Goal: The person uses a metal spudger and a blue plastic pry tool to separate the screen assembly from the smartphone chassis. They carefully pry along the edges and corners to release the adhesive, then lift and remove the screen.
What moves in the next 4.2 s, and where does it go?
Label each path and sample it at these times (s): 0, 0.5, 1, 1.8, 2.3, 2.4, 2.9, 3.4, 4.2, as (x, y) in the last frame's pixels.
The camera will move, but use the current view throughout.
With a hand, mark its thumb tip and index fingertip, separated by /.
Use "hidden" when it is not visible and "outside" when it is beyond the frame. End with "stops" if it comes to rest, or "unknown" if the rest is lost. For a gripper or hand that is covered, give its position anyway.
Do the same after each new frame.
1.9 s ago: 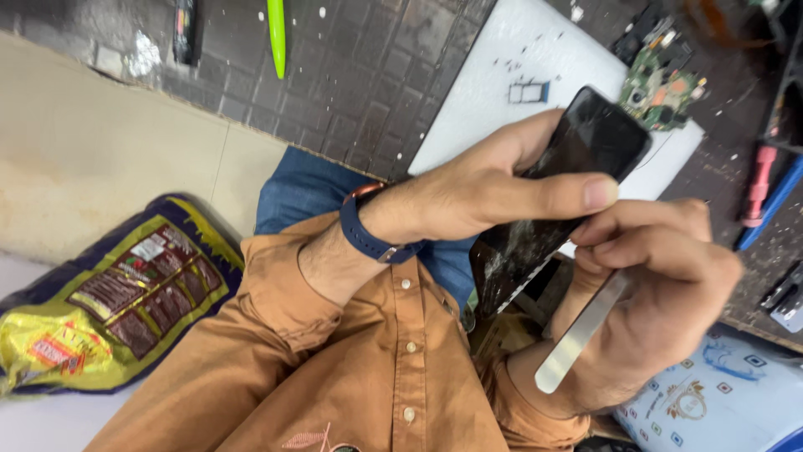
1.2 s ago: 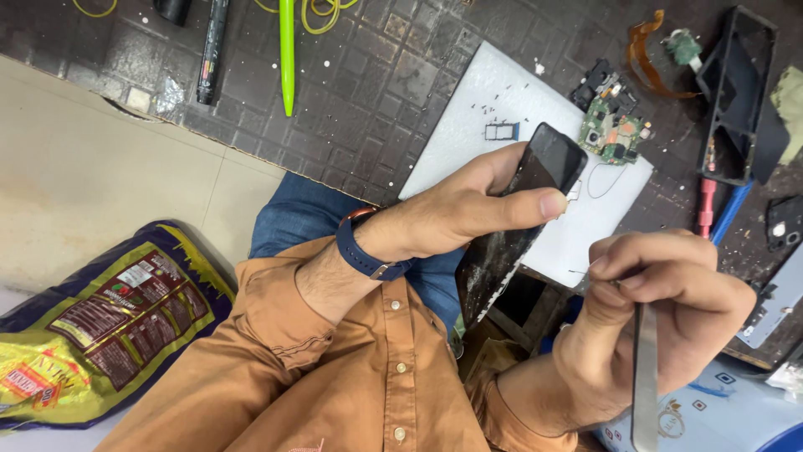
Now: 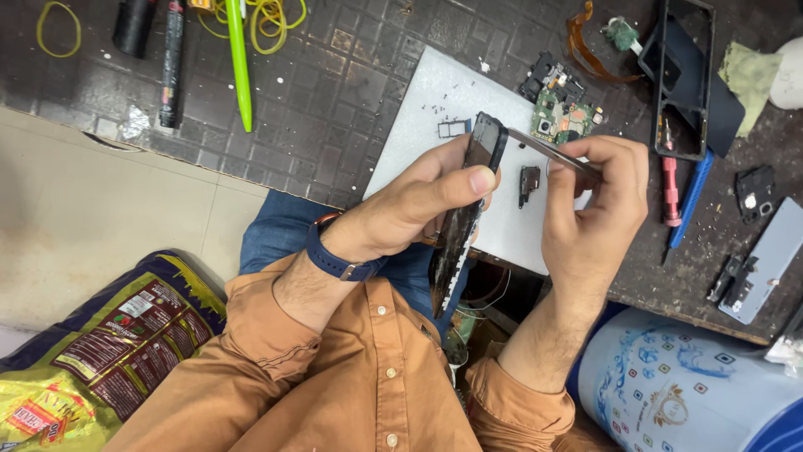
smartphone chassis frame: (472, 218) (462, 214) (433, 188) (444, 186) (446, 185) (444, 185) (443, 185) (458, 175) (487, 155)
metal tweezers (spudger): (558, 156) (569, 146) (611, 173) (619, 176) (626, 178) (629, 179) (658, 188) (664, 196) (685, 203)
left hand: (486, 176)/(491, 185) (483, 162)/(483, 178) (410, 113)/(506, 154) (411, 108)/(516, 137) (413, 108)/(517, 136) (410, 107)/(514, 135) (411, 105)/(514, 135) (431, 90)/(525, 133) (474, 52)/(554, 113)
right hand: (563, 161)/(570, 162) (577, 158)/(577, 147) (604, 169)/(603, 172) (608, 164)/(602, 170) (613, 165)/(598, 175) (616, 165)/(599, 176) (642, 175)/(608, 177) (655, 175)/(622, 180) (681, 198)/(677, 177)

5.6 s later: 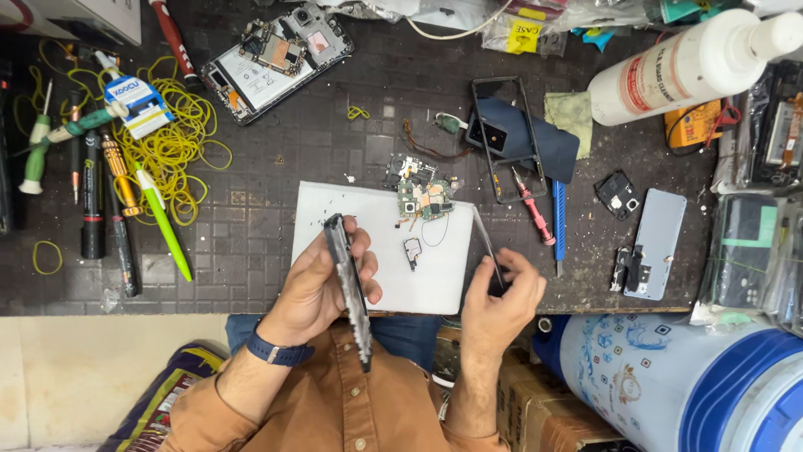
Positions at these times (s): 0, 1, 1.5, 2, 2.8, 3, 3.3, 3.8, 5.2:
smartphone chassis frame: (350, 289) (349, 283) (329, 277) (304, 262) (379, 277) (378, 276) (379, 273) (388, 272) (385, 278)
metal tweezers (spudger): (488, 249) (481, 218) stops
blue plastic pry tool: (558, 223) (559, 218) (590, 228) (656, 289) (536, 401) (514, 400) (542, 381) (525, 353) (481, 393)
left hand: (322, 251)/(354, 228) (324, 261)/(331, 245) (288, 255)/(300, 236) (256, 246)/(268, 231) (406, 291)/(364, 256) (415, 295)/(361, 255) (415, 288)/(340, 242) (411, 283)/(366, 249) (412, 284)/(364, 258)
right hand: (487, 259)/(503, 251) (551, 255)/(568, 249) (586, 276)/(590, 274) (607, 317)/(608, 303) (505, 339)/(531, 342) (467, 345)/(506, 345) (451, 332)/(485, 325) (434, 302)/(472, 305) (415, 313)/(451, 328)

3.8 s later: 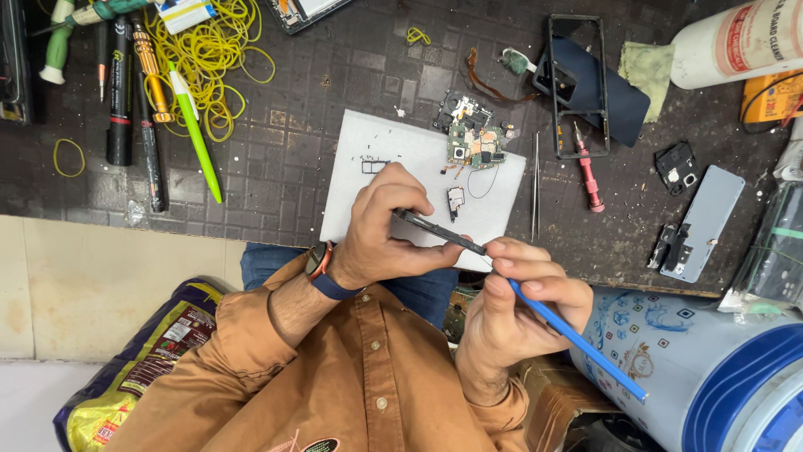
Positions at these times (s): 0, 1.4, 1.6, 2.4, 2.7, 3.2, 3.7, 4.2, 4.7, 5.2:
smartphone chassis frame: (439, 231) (436, 237) (434, 235) (441, 236) (445, 231) (473, 240) (468, 252) (463, 252) (463, 241) (466, 240)
cracked phone screen: hidden (433, 239) (432, 239) (439, 239) (444, 233) (460, 255) (463, 265) (461, 266) (460, 254) (461, 256)
blue plastic pry tool: (577, 339) (525, 371) (523, 367) (574, 328) (566, 340) (596, 369) (607, 356) (596, 344) (545, 359) (625, 269)
left hand: (458, 245)/(423, 203) (461, 248)/(417, 212) (465, 250)/(416, 210) (460, 245)/(420, 207) (462, 243)/(422, 204) (478, 289)/(444, 213) (471, 304)/(449, 220) (476, 310)/(449, 218) (468, 300)/(446, 214) (464, 292)/(447, 216)
right hand: (495, 274)/(535, 283) (474, 282)/(513, 305) (475, 272)/(512, 296) (487, 276)/(549, 278) (468, 271)/(540, 280) (513, 290)/(590, 309) (499, 266)/(575, 282) (487, 252)/(565, 270) (475, 240)/(539, 272) (494, 224)/(550, 235)

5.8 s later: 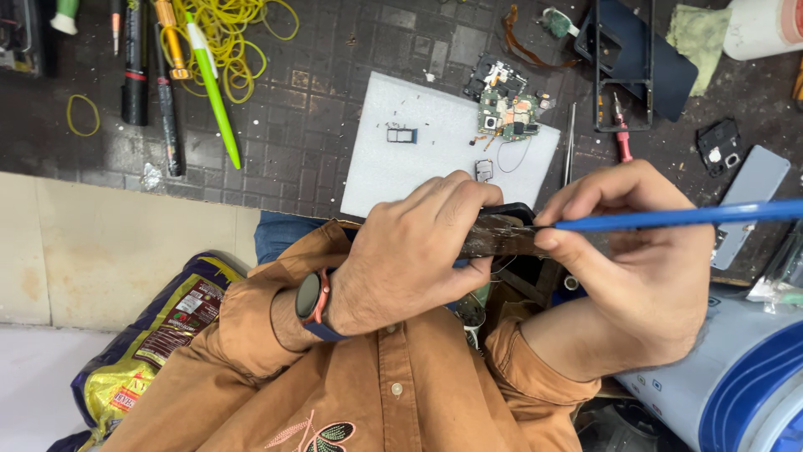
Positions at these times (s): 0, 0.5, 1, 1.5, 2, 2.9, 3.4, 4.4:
smartphone chassis frame: (502, 218) (534, 227) (515, 200) (504, 195) (511, 207) (510, 202) (484, 185) (476, 180)
cracked phone screen: (497, 237) (527, 237) (510, 210) (479, 195) (508, 213) (508, 207) (471, 186) (464, 185)
blue plastic pry tool: (688, 217) (717, 300) (707, 305) (692, 291) (683, 285) (688, 245) (691, 221) (663, 245)
left hand: (486, 253)/(490, 198) (526, 235)/(531, 193) (515, 218)/(499, 156) (508, 209)/(514, 203) (504, 221)/(498, 179) (507, 214)/(503, 178) (512, 205)/(515, 203) (513, 212)/(511, 194)
right hand: (547, 234)/(580, 211) (570, 261)/(598, 252) (558, 240)/(583, 242) (540, 229)/(566, 230) (534, 228)/(558, 229) (548, 224)/(563, 225) (557, 215)/(566, 219) (548, 222)/(558, 219)

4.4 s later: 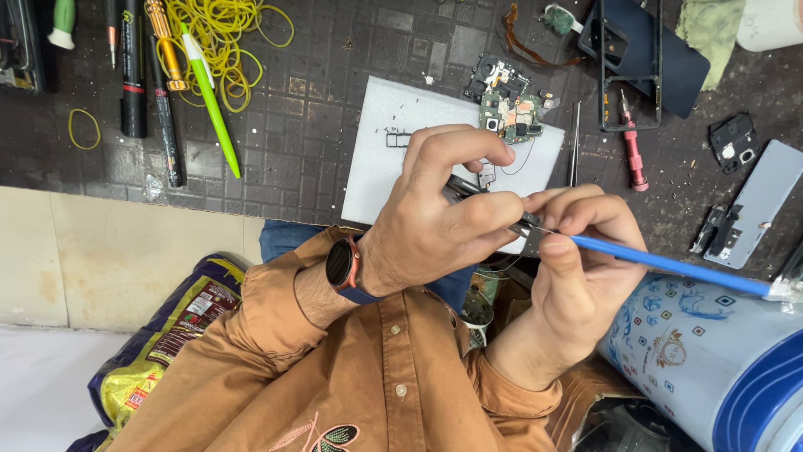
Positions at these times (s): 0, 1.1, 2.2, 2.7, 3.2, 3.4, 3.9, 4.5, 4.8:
smartphone chassis frame: (474, 191) (484, 183) (499, 195) (496, 197) (510, 201) (514, 203) (493, 193) stops
cracked phone screen: (462, 196) (502, 218) (496, 208) (495, 213) (505, 215) (509, 217) (494, 207) (487, 209) (487, 212)
blue plastic pry tool: (670, 264) (647, 231) (625, 242) (570, 311) (617, 231) (621, 228) (594, 279) (590, 239) (588, 221)
left hand: (513, 223)/(508, 208) (506, 227)/(514, 198) (519, 224)/(508, 183) (522, 225)/(506, 182) (523, 229)/(518, 189) (524, 233)/(522, 190) (527, 205)/(500, 172) (528, 211)/(495, 180) (526, 212)/(492, 184)
right hand: (547, 236)/(560, 232) (525, 221)/(543, 218) (521, 219)/(536, 213) (499, 221)/(521, 220) (510, 214)/(523, 208) (511, 213)/(523, 209) (503, 213)/(520, 216) (497, 213)/(506, 210) (494, 213)/(502, 210)

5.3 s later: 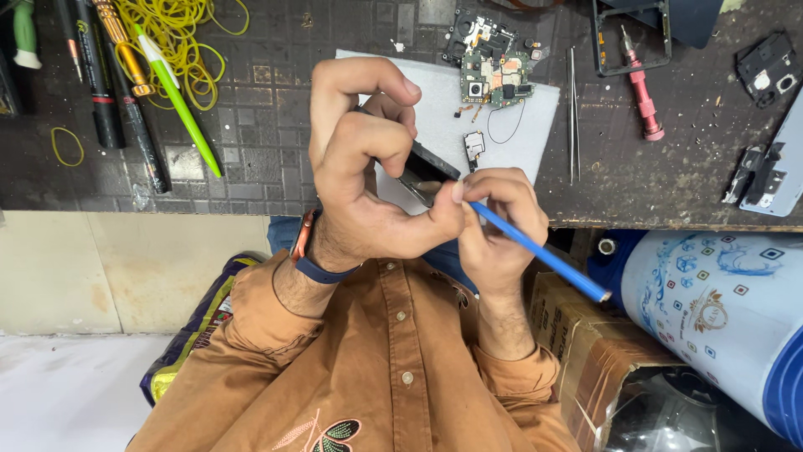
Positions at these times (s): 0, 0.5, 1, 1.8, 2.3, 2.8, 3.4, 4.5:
smartphone chassis frame: (427, 161) (429, 160) (416, 156) (427, 156) (404, 153) (390, 142) (388, 149) (497, 116)
cracked phone screen: (412, 186) (411, 186) (399, 184) (408, 182) (389, 175) (372, 163) (358, 181) (390, 105)
blue plastic pry tool: (540, 251) (557, 201) (533, 211) (544, 178) (558, 200) (489, 211) (452, 236) (552, 207)
left hand: (461, 172)/(401, 146) (461, 171)/(400, 146) (445, 166)/(381, 144) (453, 166)/(388, 144) (427, 166)/(355, 132) (424, 174)/(325, 116) (399, 183)/(348, 96) (385, 111)/(384, 86)
right hand: (458, 192)/(472, 191) (453, 187)/(469, 182) (444, 182)/(461, 180) (452, 180)/(461, 172) (494, 181)/(474, 179) (435, 176)/(451, 152) (427, 185)/(443, 178) (514, 166)/(505, 173)

